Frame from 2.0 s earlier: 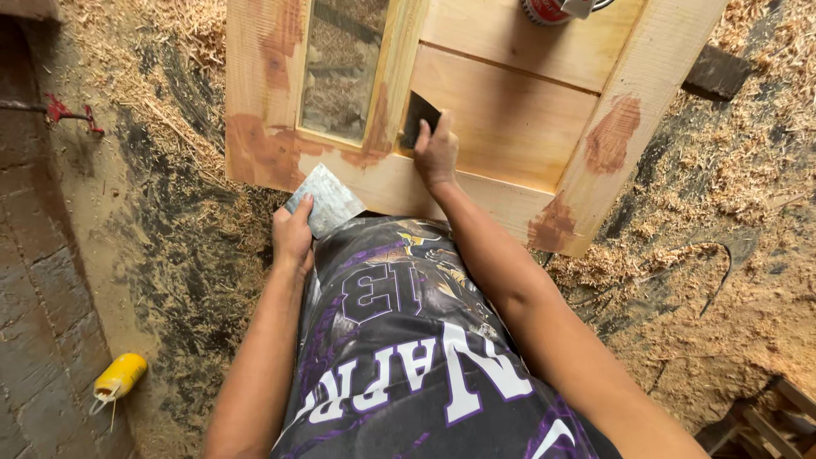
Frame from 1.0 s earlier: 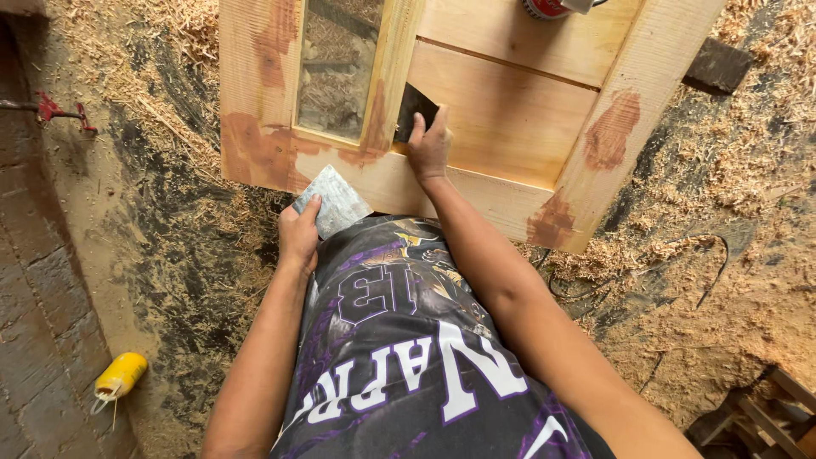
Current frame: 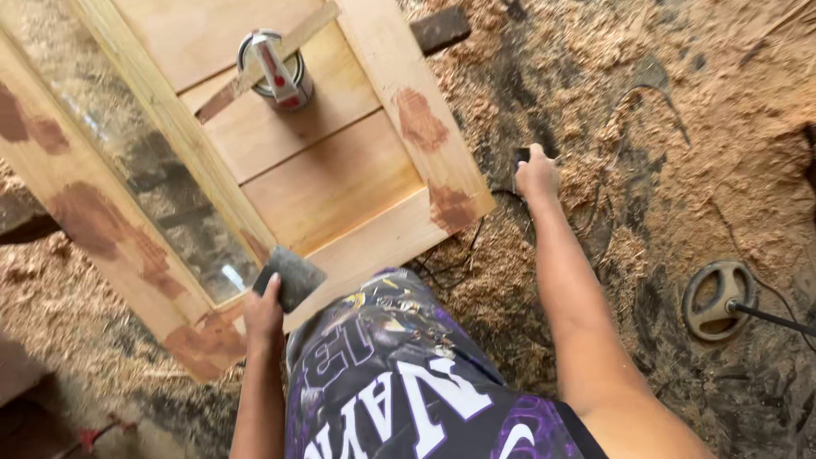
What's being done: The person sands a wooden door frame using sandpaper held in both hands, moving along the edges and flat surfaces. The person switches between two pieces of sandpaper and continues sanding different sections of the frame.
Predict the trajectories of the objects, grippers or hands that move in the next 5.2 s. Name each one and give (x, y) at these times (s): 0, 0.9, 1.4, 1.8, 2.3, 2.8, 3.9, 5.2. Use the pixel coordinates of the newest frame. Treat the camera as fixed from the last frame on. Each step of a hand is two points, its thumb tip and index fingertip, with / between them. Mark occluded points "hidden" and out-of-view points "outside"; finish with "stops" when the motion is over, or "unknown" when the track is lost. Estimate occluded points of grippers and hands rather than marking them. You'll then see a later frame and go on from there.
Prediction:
dark metal scraper blade: (525, 157) (328, 220) (354, 211) (387, 217) (488, 161) (411, 197) (287, 251) hidden
light grey metal scraper blade: (289, 278) (304, 247) (313, 227) (344, 235) (324, 248) (313, 238) hidden hidden
red can of wood filler: (281, 77) (281, 77) (281, 77) (281, 77) (281, 77) (281, 77) (281, 77) (260, 75)
small white and red hardener tube: (275, 69) (275, 69) (275, 69) (275, 69) (275, 69) (275, 69) (275, 69) (252, 46)
left hand: (275, 275)/(283, 273) (321, 241)/(318, 231) (305, 222)/(310, 236) (331, 231)/(335, 235) (315, 241)/(309, 244) (296, 239)/(303, 227) (271, 265)/(279, 258) unknown
right hand: (523, 159)/(533, 151) (338, 216)/(332, 207) (365, 214)/(358, 203) (392, 206)/(376, 204) (500, 154)/(491, 144) (423, 193)/(425, 184) (332, 144)/(342, 130) (289, 100)/(253, 54)

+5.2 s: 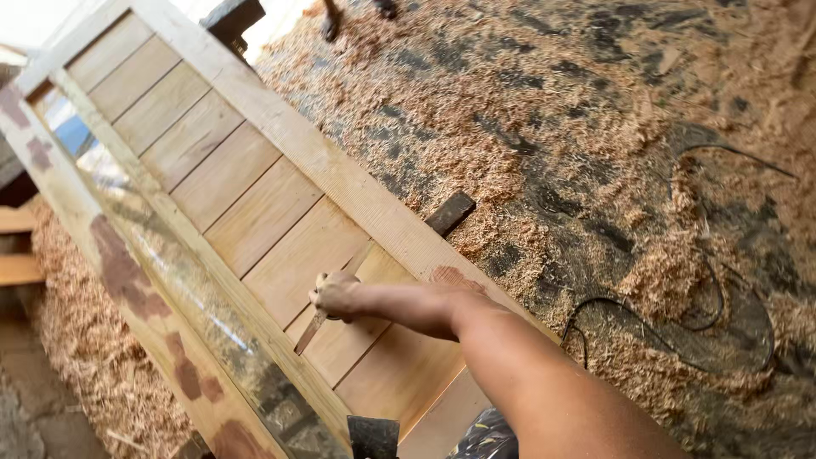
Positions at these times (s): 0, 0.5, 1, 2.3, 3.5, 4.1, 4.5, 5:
dark metal scraper blade: hidden (369, 441) (392, 451) (394, 452) (392, 446) (400, 442) (388, 449) (384, 440)
light grey metal scraper blade: hidden hidden hidden hidden hidden (381, 451) outside (361, 455)
red can of wood filler: (334, 301) (392, 376) (404, 370) stops
round metal can lid: (333, 301) (333, 301) (333, 301) (401, 363) hidden (451, 330) (423, 323) (423, 323)
flat wooden stirring stick: (329, 301) (385, 376) (401, 371) (393, 345) (410, 332) (439, 316) (427, 339) (443, 345)
small white and red hardener tube: (321, 293) (383, 372) (455, 406) (466, 410) stops
right hand: (352, 317)/(324, 296) (401, 400)/(382, 359) (451, 420)/(452, 406) (401, 382)/(413, 341) (431, 367)/(437, 356) (442, 344)/(455, 341) (435, 350)/(437, 339) (429, 355)/(434, 358)

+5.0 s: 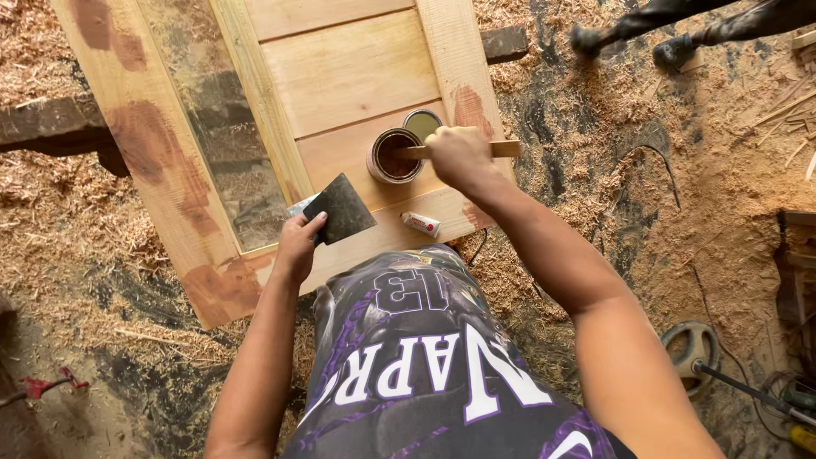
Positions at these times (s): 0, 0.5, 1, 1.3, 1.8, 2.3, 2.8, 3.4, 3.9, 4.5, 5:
dark metal scraper blade: (339, 210) (328, 222) (339, 212) (336, 215) (335, 218) (338, 218) (248, 211) (289, 265) (268, 292) stops
light grey metal scraper blade: (310, 212) (300, 224) (311, 213) (309, 214) (309, 215) (310, 216) (287, 239) (261, 266) (239, 293) stops
flat wooden stirring stick: (456, 150) (461, 163) (468, 173) (472, 173) (505, 187) (502, 187) (514, 186) (483, 234) (389, 275) (377, 265) (396, 264)
left hand: (322, 215)/(328, 221) (312, 228)/(319, 229) (324, 215)/(330, 220) (321, 217)/(327, 221) (318, 220)/(325, 221) (321, 219)/(326, 222) (232, 222)/(234, 211) (271, 267)/(275, 266) (253, 294)/(259, 296) stops
right hand: (443, 150)/(442, 158) (456, 166)/(458, 159) (479, 179)/(479, 172) (486, 181)/(485, 174) (515, 199)/(518, 196) (515, 201)/(515, 202) (525, 202)/(525, 200) (494, 246)/(494, 243) (402, 284)/(402, 283) (388, 275)/(383, 262) (401, 272)/(393, 255)

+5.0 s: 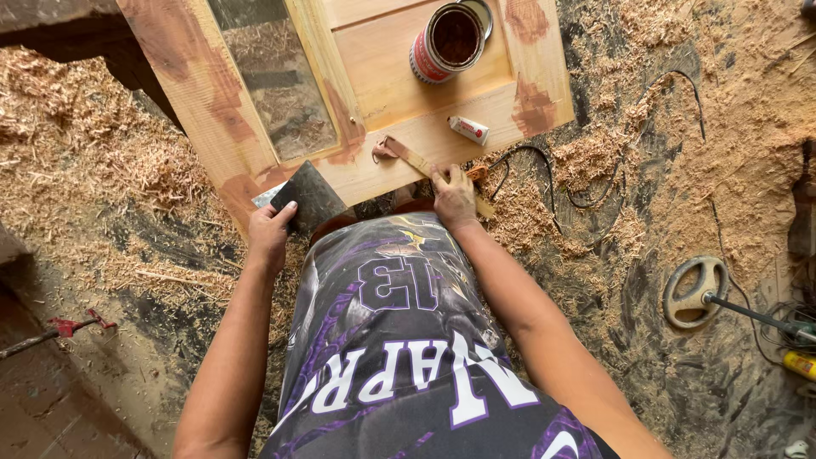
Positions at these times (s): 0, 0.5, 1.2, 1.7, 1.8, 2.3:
dark metal scraper blade: (307, 198) (304, 188) (327, 193) (328, 181) (328, 181) (317, 188)
light grey metal scraper blade: (277, 199) (274, 191) (302, 204) (299, 193) (300, 192) (288, 200)
flat wooden stirring stick: (437, 177) (452, 133) (515, 29) (515, 47) (516, 46) (478, 131)
left hand: (293, 204)/(299, 208) (291, 193)/(295, 192) (314, 203)/(316, 198) (316, 191)/(317, 185) (315, 191)/(316, 184) (305, 199)/(307, 195)
right hand: (444, 184)/(435, 167) (482, 138)/(476, 137) (502, 25)/(499, 41) (538, 46)/(531, 47) (542, 46)/(535, 47) (503, 137)/(498, 131)

